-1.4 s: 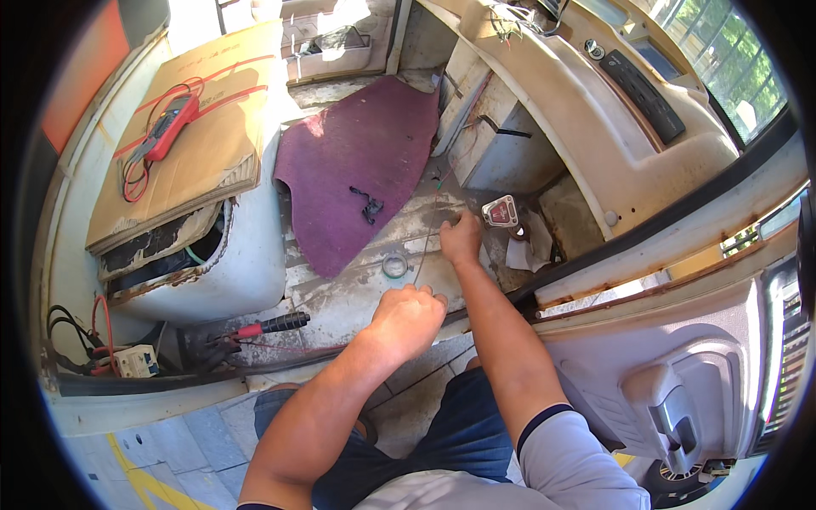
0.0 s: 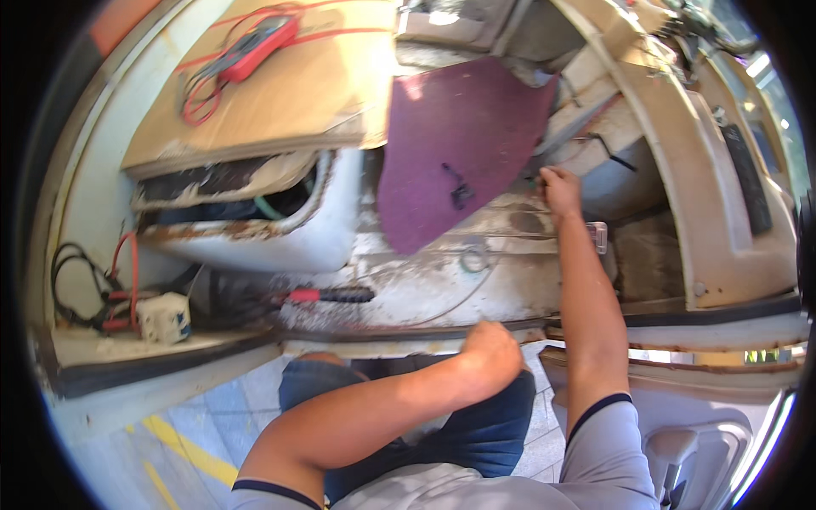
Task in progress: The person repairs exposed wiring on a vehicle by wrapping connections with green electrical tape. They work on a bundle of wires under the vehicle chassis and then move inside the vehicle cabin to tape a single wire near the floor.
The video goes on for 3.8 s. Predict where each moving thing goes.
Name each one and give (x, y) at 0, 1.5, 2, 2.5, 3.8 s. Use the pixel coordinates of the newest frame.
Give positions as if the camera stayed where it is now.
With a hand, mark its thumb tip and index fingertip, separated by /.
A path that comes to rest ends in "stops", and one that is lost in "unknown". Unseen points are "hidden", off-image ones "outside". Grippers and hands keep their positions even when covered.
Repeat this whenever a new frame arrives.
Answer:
left hand: (495, 362)/(494, 357) (374, 429)/(371, 418) (325, 444)/(318, 431) outside (244, 133)/(222, 92)
right hand: (538, 170)/(533, 171) (351, 283)/(351, 265) (348, 304)/(356, 277) (540, 434)/(574, 372) unknown

